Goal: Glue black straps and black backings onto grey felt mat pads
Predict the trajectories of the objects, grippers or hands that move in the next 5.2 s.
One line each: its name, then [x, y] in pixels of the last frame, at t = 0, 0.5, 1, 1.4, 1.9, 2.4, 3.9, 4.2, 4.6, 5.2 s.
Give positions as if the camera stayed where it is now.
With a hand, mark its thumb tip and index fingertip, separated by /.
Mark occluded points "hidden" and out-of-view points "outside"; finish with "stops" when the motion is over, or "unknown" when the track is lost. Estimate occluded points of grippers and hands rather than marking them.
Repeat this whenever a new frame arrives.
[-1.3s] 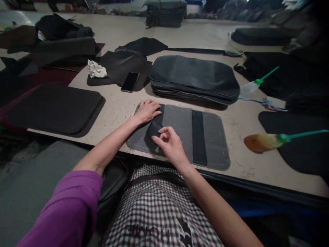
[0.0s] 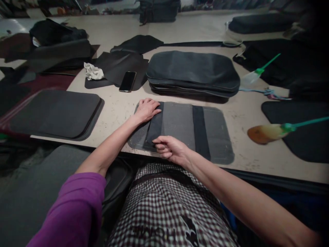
right hand: [154, 142]/[162, 142] [148, 145]/[149, 151] [166, 145]/[165, 145] [160, 147]/[152, 144] [159, 144]/[149, 140] [156, 143]/[149, 139] [150, 149]/[151, 151] [156, 140]/[154, 141] [155, 141]/[152, 140] [152, 146]/[150, 148]

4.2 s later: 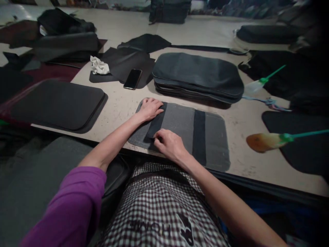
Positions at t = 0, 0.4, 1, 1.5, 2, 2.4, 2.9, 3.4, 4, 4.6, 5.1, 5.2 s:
left hand: [162, 110]/[163, 106] [163, 110]/[163, 106] [163, 111]/[164, 106] [162, 111]/[164, 106] [162, 111]/[164, 106] [162, 111]/[164, 106] [162, 111]/[164, 106] [162, 111]/[164, 106] [162, 112]/[164, 107] [162, 111]/[163, 105] [157, 100]/[157, 95] [163, 108]/[165, 102]
right hand: [157, 139]/[155, 140] [157, 140]/[153, 139] [153, 144]/[151, 147] [155, 144]/[153, 146] [155, 144]/[153, 144] [156, 142]/[155, 142] [158, 145]/[151, 141] [153, 144]/[151, 145] [151, 147]/[148, 147] [149, 157]/[147, 147] [148, 156]/[148, 146] [150, 154]/[148, 145]

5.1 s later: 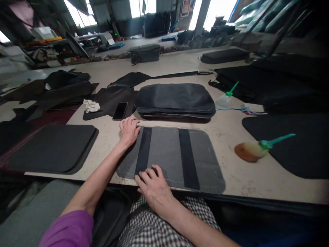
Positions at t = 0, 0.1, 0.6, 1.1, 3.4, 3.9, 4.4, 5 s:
black backing sheet with printed text: [293, 145] [293, 145] [293, 145] [293, 145] outside outside outside [261, 231]
left hand: [140, 128]/[140, 123] [146, 135]/[148, 128] [155, 148]/[153, 133] [145, 140]/[143, 131] unknown
right hand: [137, 189]/[135, 177] [139, 186]/[136, 177] [143, 185]/[139, 177] [142, 189]/[140, 180] [296, 160]/[290, 161] outside outside outside

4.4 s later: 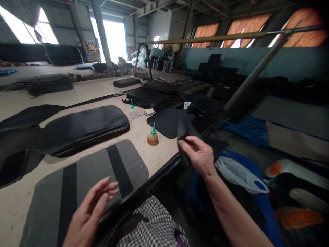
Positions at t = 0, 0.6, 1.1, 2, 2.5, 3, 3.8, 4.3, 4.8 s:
black backing sheet with printed text: [189, 145] [158, 188] [152, 190] [89, 184] [87, 189] [91, 186] [99, 183] [99, 181] [95, 186]
left hand: [113, 193]/[115, 178] [146, 184]/[140, 176] [138, 182]/[139, 174] unknown
right hand: [179, 142]/[181, 142] [187, 169]/[185, 167] [172, 190]/[170, 189] [132, 158]/[133, 154] [137, 164]/[139, 158] [137, 167]/[139, 161] [139, 169]/[143, 159] [138, 169]/[141, 157] [139, 166]/[135, 163]

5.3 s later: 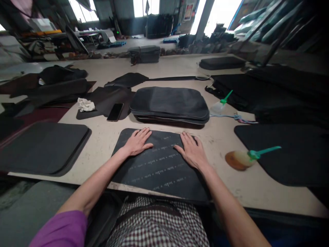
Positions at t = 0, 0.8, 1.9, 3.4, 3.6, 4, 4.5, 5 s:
black backing sheet with printed text: [160, 162] [160, 162] [159, 165] [170, 103] stops
dark rounded mat pad: [42, 146] [42, 146] [42, 146] [39, 147] [38, 149] [36, 150] [66, 141] [156, 166]
left hand: [153, 145]/[153, 132] [139, 160]/[139, 145] [126, 137]/[126, 139] [78, 151]/[70, 145] [75, 151]/[71, 146] [68, 151]/[70, 144] [65, 132]/[71, 125] [115, 153]/[114, 144]
right hand: [177, 144]/[181, 133] [178, 169]/[183, 153] [198, 147]/[194, 146] [188, 160]/[187, 153] unknown

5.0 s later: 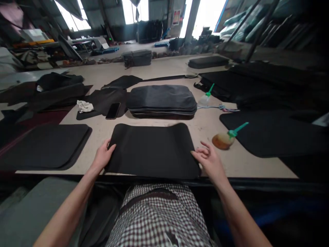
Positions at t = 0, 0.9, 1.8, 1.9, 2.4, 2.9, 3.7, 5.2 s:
amber glue bottle with green nozzle: [223, 140] hidden [122, 147] [120, 147] [116, 149] [125, 127] [197, 129] [184, 186]
left hand: [116, 143]/[114, 137] [149, 161]/[150, 146] [148, 161]/[145, 144] [147, 160]/[144, 143] [147, 160]/[143, 144] [147, 160]/[147, 146] [148, 159]/[149, 146] [131, 143]/[134, 133]

